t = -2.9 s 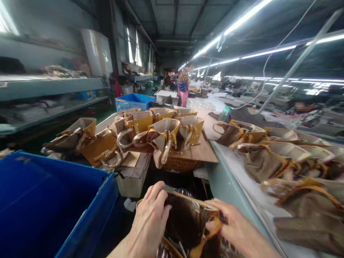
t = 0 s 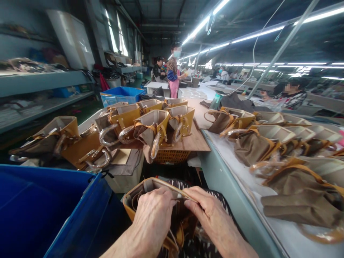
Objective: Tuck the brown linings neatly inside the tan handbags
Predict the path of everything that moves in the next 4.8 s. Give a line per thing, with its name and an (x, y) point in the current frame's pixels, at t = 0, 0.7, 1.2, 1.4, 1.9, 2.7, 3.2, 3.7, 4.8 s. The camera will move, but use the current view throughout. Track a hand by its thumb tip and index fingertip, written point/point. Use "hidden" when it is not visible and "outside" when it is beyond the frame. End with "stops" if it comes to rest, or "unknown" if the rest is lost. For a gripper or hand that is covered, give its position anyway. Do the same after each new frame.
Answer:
tan handbag with brown lining: (173, 216) (181, 220) (178, 224) (179, 222) (179, 225) (177, 225) (178, 223) (176, 226) (167, 229)
left hand: (170, 199)/(174, 205) (160, 191)/(162, 196) (162, 195)/(158, 198) (162, 194)/(158, 196) (163, 194)/(159, 194) (167, 199)/(175, 207) (167, 201)/(174, 208) (166, 207)/(174, 210) (163, 203)/(169, 203)
right hand: (186, 201)/(178, 200) (203, 199)/(213, 217) (205, 203)/(210, 222) (204, 205)/(209, 224) (206, 209)/(204, 224) (199, 207)/(198, 206) (200, 206)/(197, 208) (198, 206)/(197, 209) (178, 200)/(177, 211)

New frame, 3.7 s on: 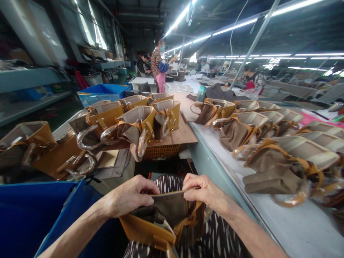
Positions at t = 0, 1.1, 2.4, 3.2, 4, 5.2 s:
tan handbag with brown lining: (164, 221) (155, 225) (181, 221) (148, 246) (157, 236) (159, 230)
left hand: (152, 204)/(162, 205) (149, 201)/(155, 199) (164, 171)/(161, 150) (125, 212)/(148, 197) (145, 198)/(153, 196) (149, 191)/(150, 198)
right hand: (185, 197)/(184, 200) (165, 194)/(165, 205) (180, 171)/(183, 177) (168, 201)/(178, 210) (165, 195)/(167, 202) (165, 193)/(161, 198)

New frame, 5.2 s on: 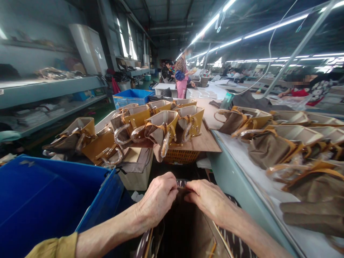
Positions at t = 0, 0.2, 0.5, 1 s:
left hand: (174, 190)/(175, 197) (172, 189)/(172, 195) (170, 189)/(171, 193) (163, 192)/(169, 183)
right hand: (189, 196)/(185, 199) (183, 195)/(177, 197) (182, 192)/(183, 198) (177, 188)/(175, 194)

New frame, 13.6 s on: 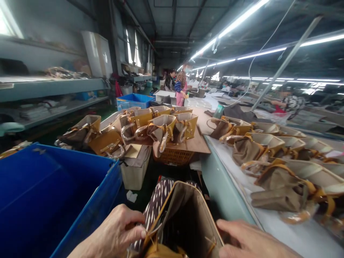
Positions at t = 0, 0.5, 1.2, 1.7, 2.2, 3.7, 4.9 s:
tan handbag with brown lining: (180, 228) (162, 203) (169, 209) (170, 202) (172, 202) (169, 203) (165, 210)
left hand: (148, 229)/(141, 238) (129, 180)/(120, 196) (161, 185)/(164, 176) (165, 184)/(167, 184) (167, 181)/(169, 185) (158, 190)/(157, 180) (152, 184)/(153, 189)
right hand: (225, 252)/(211, 222) (181, 183)/(178, 186) (185, 196)/(189, 196) (186, 194)/(192, 193) (187, 194)/(193, 195) (171, 180)/(172, 188) (158, 181)/(163, 191)

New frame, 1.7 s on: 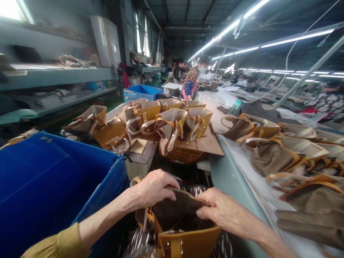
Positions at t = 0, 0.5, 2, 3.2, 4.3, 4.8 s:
tan handbag with brown lining: (182, 224) (183, 222) (180, 224) (175, 232) (233, 220) (199, 215)
left hand: (175, 197)/(178, 197) (177, 193)/(179, 197) (166, 205)/(165, 191) (159, 195)/(160, 200) (158, 182)/(161, 183) (167, 220)/(178, 200)
right hand: (203, 215)/(212, 216) (203, 213)/(211, 217) (183, 191)/(183, 201) (166, 191)/(172, 204) (275, 194)/(261, 189) unknown

